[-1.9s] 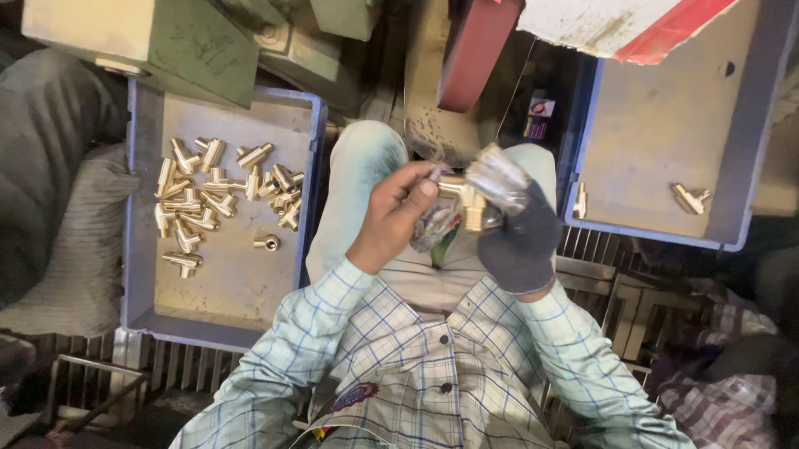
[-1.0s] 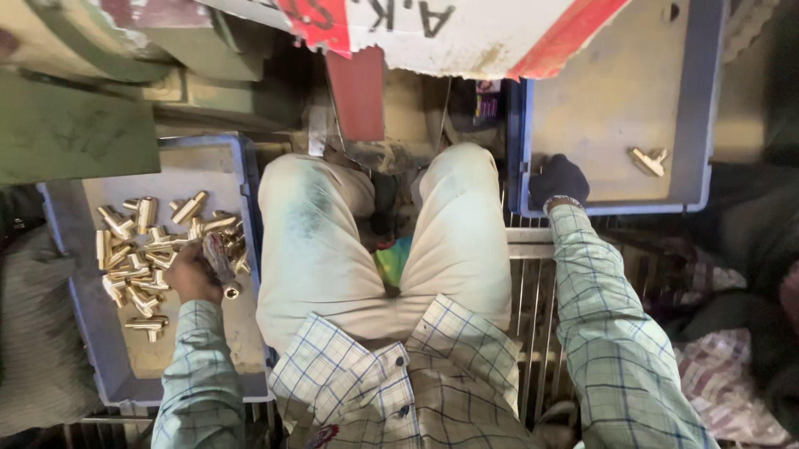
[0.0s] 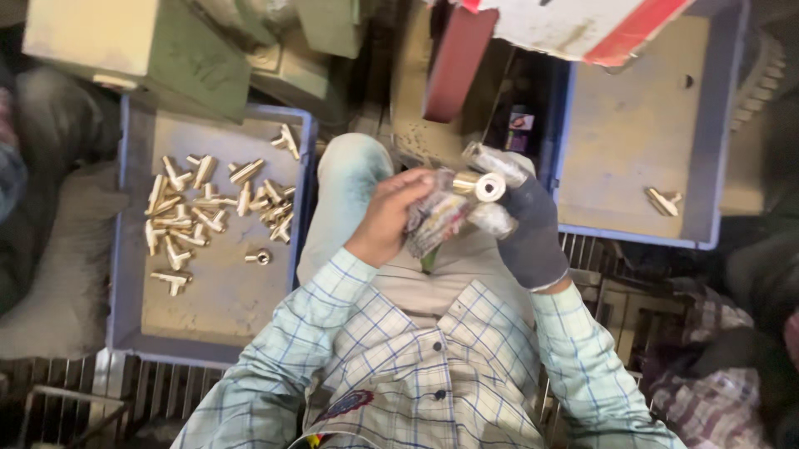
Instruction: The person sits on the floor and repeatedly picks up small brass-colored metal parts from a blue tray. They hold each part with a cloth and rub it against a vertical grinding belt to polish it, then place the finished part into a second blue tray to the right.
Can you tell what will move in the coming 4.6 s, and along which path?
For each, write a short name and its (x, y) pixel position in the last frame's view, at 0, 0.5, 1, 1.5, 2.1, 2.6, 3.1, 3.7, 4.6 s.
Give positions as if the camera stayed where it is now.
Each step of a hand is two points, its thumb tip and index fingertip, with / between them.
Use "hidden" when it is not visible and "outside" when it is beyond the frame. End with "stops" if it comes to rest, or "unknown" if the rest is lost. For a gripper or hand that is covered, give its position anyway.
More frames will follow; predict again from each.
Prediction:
multicolored cloth rag: (437, 218) (424, 179) (421, 159) (418, 160) (414, 192) (422, 154) (421, 154) (420, 158) (421, 223)
brass tee fitting: (479, 186) (449, 137) (437, 117) (438, 132) (446, 176) (445, 114) (441, 112) (439, 126) (459, 209)
left hand: (426, 183)/(445, 184) (427, 147)/(430, 149) (420, 128)/(423, 132) (419, 128)/(424, 131) (426, 184)/(427, 165) (420, 119)/(428, 130) (419, 121)/(423, 127) (418, 124)/(424, 132) (410, 201)/(416, 185)
right hand: (477, 201)/(485, 160) (459, 155)/(469, 127) (450, 131)/(454, 117) (466, 130)/(462, 130) (473, 184)/(469, 149) (459, 135)/(460, 105) (451, 129)/(455, 112) (457, 156)/(453, 134) (461, 201)/(469, 172)

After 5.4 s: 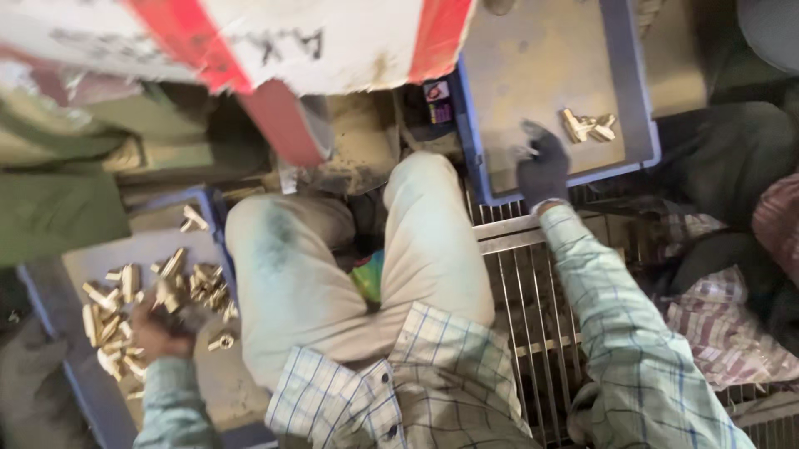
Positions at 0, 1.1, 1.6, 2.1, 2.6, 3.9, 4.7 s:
multicolored cloth rag: (190, 316) (204, 305) (192, 287) (288, 263) (327, 286) (322, 217) (321, 283)
brass tee fitting: (601, 127) (525, 156) (561, 174) (446, 248) (347, 249) (342, 189) (348, 249)
brass tee fitting: (574, 125) (499, 171) (517, 166) stops
left hand: (145, 289)/(153, 286) (184, 290)/(180, 290) (157, 289)/(169, 267) (254, 247)/(284, 238) (303, 267)/(326, 253) (309, 185)/(320, 190) (308, 261)/(319, 240)
right hand: (523, 148)/(526, 124) (493, 177)/(506, 168) (535, 184)/(542, 171) (437, 253)/(410, 224) (335, 285)/(324, 236) (359, 180)/(359, 171) (362, 267)/(337, 233)

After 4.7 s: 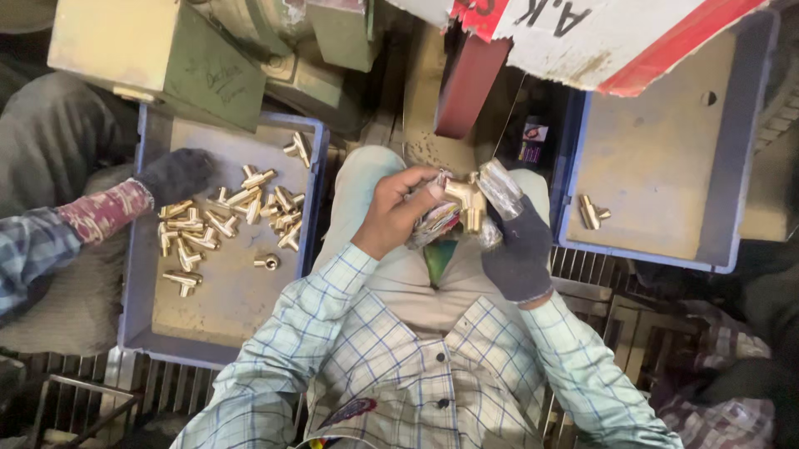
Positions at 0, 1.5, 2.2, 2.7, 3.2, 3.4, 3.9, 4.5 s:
multicolored cloth rag: (434, 218) (427, 168) (437, 239) (420, 236) (301, 197) (266, 223) (271, 198) (416, 215)
brass tee fitting: (467, 200) (450, 156) (483, 209) (474, 225) (290, 185) (239, 197) (270, 180) (270, 180)
brass tee fitting: (592, 212) (592, 212) (592, 212) (592, 212) (592, 212) (592, 212) (612, 206) (553, 202)
left hand: (437, 192)/(446, 181) (427, 138)/(435, 147) (447, 234)/(443, 212) (394, 213)/(419, 207) (289, 180)/(297, 166) (260, 190)/(246, 194) (261, 186)/(267, 175) (397, 192)/(420, 190)
right hand: (485, 216)/(485, 174) (458, 153)/(452, 152) (472, 247)/(491, 188) (463, 237)/(481, 215) (584, 179)/(603, 158) (598, 195)/(616, 172) (618, 199)/(625, 181) (534, 234)/(537, 208)

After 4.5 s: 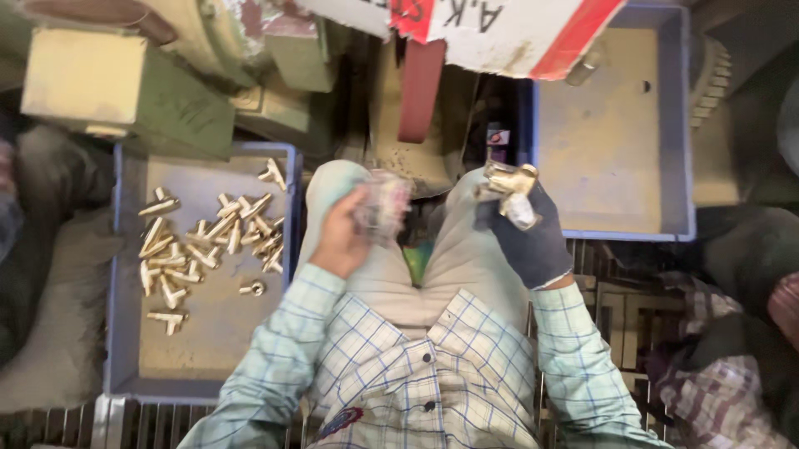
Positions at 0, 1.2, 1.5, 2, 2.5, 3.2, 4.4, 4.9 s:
multicolored cloth rag: (383, 207) (395, 169) (392, 171) (391, 168) (402, 200) (394, 172) (400, 177) (378, 209)
brass tee fitting: (509, 182) (411, 154) (414, 168) (415, 146) (435, 184) (416, 157) (432, 160) (422, 209)
left hand: (363, 187)/(384, 183) (393, 140)/(400, 144) (389, 142)/(397, 147) (386, 137)/(395, 141) (395, 173)/(407, 168) (389, 140)/(394, 143) (397, 155)/(398, 148) (343, 184)/(374, 177)
right hand: (489, 204)/(489, 182) (421, 143)/(423, 128) (425, 145)/(428, 143) (422, 133)/(410, 132) (438, 181)/(435, 148) (417, 149)/(423, 136) (436, 126)/(420, 145) (394, 213)/(408, 176)

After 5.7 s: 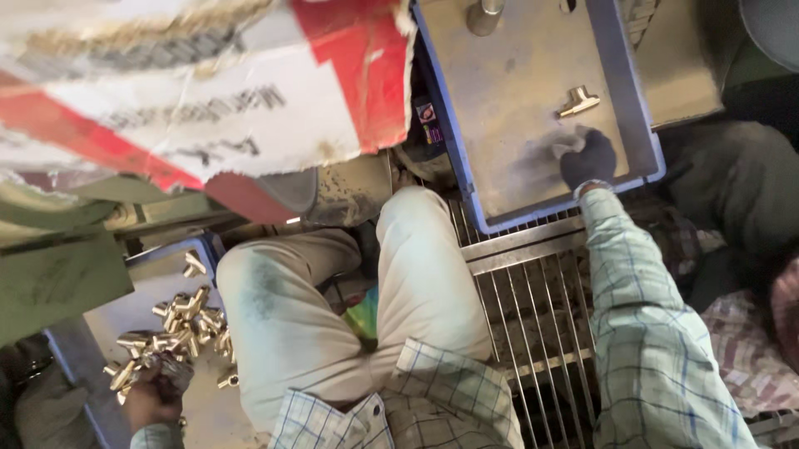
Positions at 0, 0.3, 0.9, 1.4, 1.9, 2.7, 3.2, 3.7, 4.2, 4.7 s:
multicolored cloth rag: (172, 374) (182, 370) (167, 331) (303, 318) (320, 361) (318, 254) (318, 259) (288, 339) (308, 280) (309, 266)
brass tee fitting: (578, 104) (586, 106) (517, 177) (437, 283) (337, 325) (320, 221) (330, 228) (312, 316) (316, 248) (319, 226)
left hand: (159, 337)/(144, 350) (167, 343)/(166, 343) (127, 334)/(145, 313) (269, 305)/(298, 290) (299, 341)/(317, 312) (301, 227)/(314, 225) (303, 231)/(312, 231) (291, 327)/(289, 299) (290, 252)/(305, 249) (290, 235)/(303, 237)
right hand: (555, 146)/(581, 128) (562, 113)/(583, 105) (511, 178)/(517, 159) (433, 299)/(416, 283) (329, 354)/(321, 321) (329, 227)/(325, 210) (343, 234)/(339, 230) (309, 315)/(308, 297) (321, 265)/(308, 242) (323, 238)/(318, 218)

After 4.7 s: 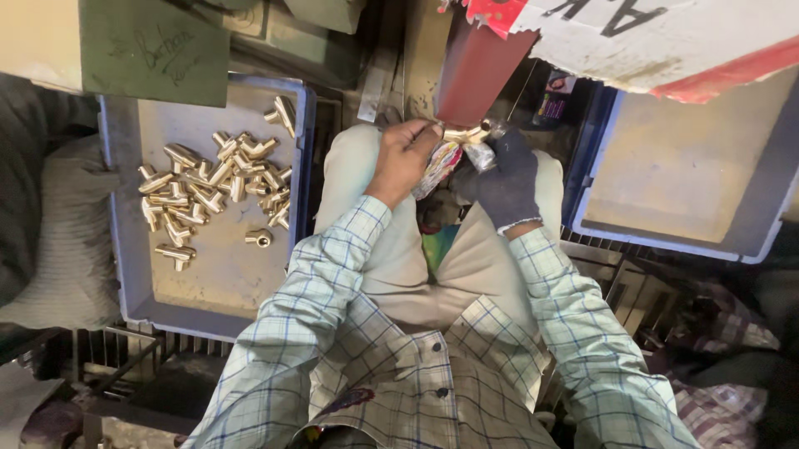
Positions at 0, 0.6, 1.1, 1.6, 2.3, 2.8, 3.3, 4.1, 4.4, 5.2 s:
multicolored cloth rag: (437, 168) (432, 166) (441, 173) (424, 290) (411, 233) (399, 228) (334, 217) (412, 165) (476, 219) (460, 229)
brass tee fitting: (466, 133) (456, 138) (473, 145) (485, 293) (493, 249) (490, 232) (327, 219) (226, 232) hidden hidden
left hand: (438, 128)/(445, 137) (434, 128)/(442, 141) (447, 133)/(450, 137) (435, 290)/(434, 264) (395, 213)/(407, 200) (383, 212)/(398, 199) (309, 207)/(327, 191) (400, 205)/(398, 179) (481, 229)/(487, 215) (470, 215)/(478, 207)
right hand: (470, 146)/(478, 124) (473, 161)/(476, 135) (492, 130)/(484, 134) (466, 294)/(503, 230) (489, 239)/(489, 207) (456, 238)/(459, 214) (366, 291)/(364, 241) (445, 230)/(444, 199) (473, 216)/(466, 193) (480, 204)/(471, 186)

